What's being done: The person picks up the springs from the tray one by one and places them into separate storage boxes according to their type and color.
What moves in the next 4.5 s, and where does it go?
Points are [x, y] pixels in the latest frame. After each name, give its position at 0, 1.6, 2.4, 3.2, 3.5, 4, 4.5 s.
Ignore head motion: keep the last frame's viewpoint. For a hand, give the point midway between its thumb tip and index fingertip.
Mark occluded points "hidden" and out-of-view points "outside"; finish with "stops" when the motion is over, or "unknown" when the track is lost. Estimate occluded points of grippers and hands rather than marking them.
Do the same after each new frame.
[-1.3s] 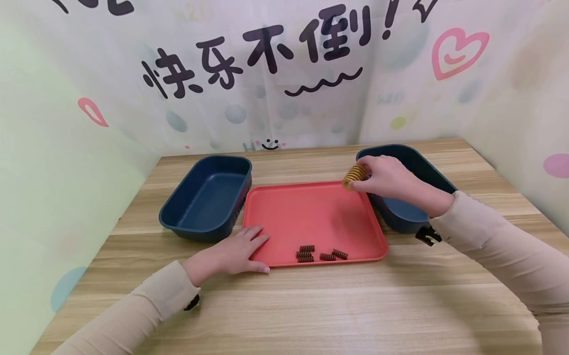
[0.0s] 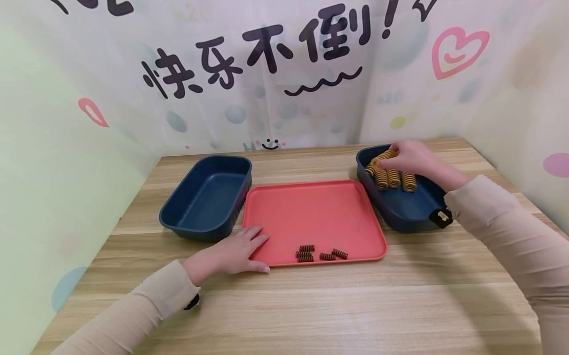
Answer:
large yellow spring: [383, 160] [392, 178] [395, 194] [395, 199] [391, 201] stops
right hand: [385, 164] [387, 178] [393, 195] [392, 196] [392, 177] [374, 211] [373, 262]

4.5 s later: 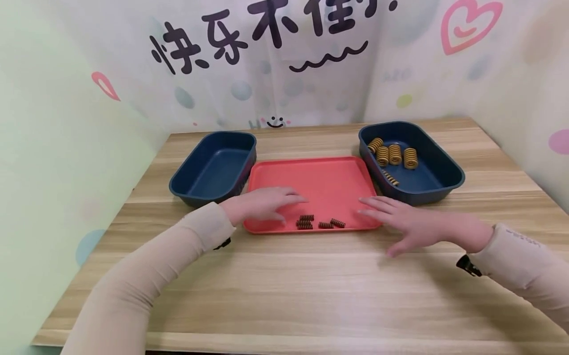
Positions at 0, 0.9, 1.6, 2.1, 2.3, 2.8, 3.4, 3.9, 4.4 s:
small brown spring: [307, 218] [307, 218] [301, 213] [292, 205] [287, 202] [275, 188] [258, 168] [246, 156] [235, 154]
left hand: [296, 214] [301, 223] [301, 218] [293, 211] [287, 208] [276, 194] [259, 173] [247, 160] [236, 158]

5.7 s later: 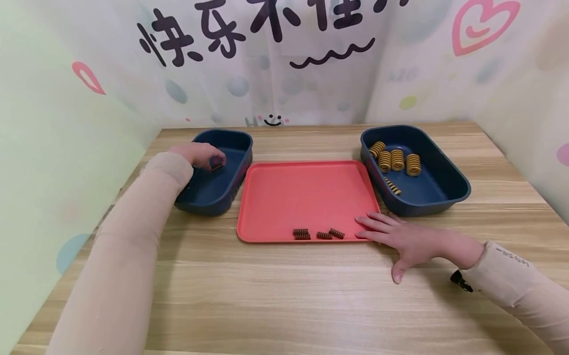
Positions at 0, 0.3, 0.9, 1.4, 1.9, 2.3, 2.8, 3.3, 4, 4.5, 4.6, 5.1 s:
small brown spring: [300, 232] [300, 232] [300, 232] [300, 232] [300, 232] [300, 232] [300, 232] [300, 232] [301, 231] [300, 230] [300, 229] [294, 221]
left hand: [216, 169] [220, 168] [224, 169] [224, 165] [233, 145] [276, 173] [299, 223] [302, 233] [303, 234] [301, 234] [301, 234] [294, 227]

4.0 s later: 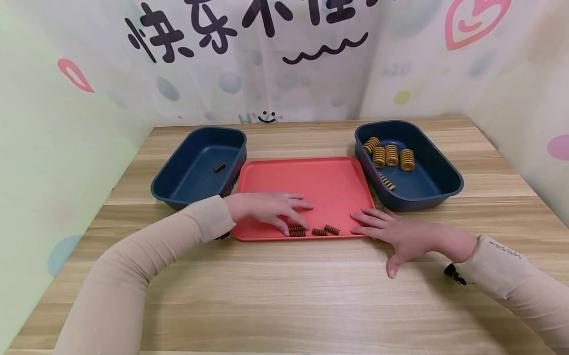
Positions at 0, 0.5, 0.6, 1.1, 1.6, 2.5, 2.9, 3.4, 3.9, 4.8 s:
small brown spring: [296, 229] [295, 228] [294, 227] [289, 218] [275, 204] [243, 164] [234, 158] [226, 154] [223, 151] [217, 162]
left hand: [298, 231] [296, 231] [296, 231] [289, 225] [275, 210] [245, 169] [235, 162] [226, 158] [227, 154] [218, 162]

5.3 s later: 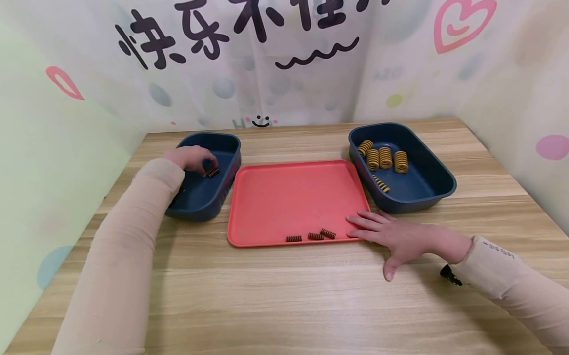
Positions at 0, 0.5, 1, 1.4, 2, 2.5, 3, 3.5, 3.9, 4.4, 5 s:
small brown spring: [293, 239] [293, 239] [293, 239] [293, 239] [293, 239] [293, 239] [293, 239] [294, 237] [294, 237] [291, 236] [286, 227]
left hand: [210, 172] [210, 168] [224, 152] [262, 173] [288, 209] [295, 233] [295, 238] [294, 238] [294, 239] [291, 238] [286, 229]

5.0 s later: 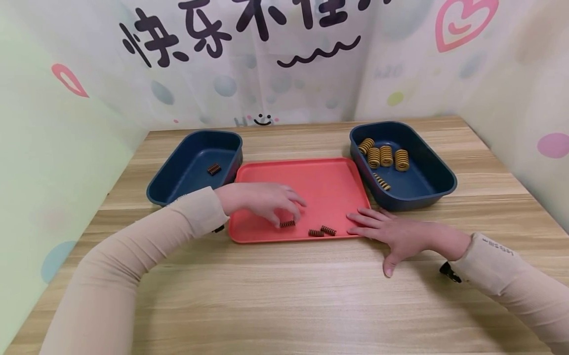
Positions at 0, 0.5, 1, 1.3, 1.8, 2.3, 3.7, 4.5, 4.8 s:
small brown spring: [287, 224] [278, 209] [263, 193] [254, 185] [238, 168] [228, 164] [220, 170] [213, 176] [214, 175]
left hand: [287, 226] [278, 212] [263, 196] [254, 187] [237, 171] [228, 164] [219, 171] [212, 174] [213, 164]

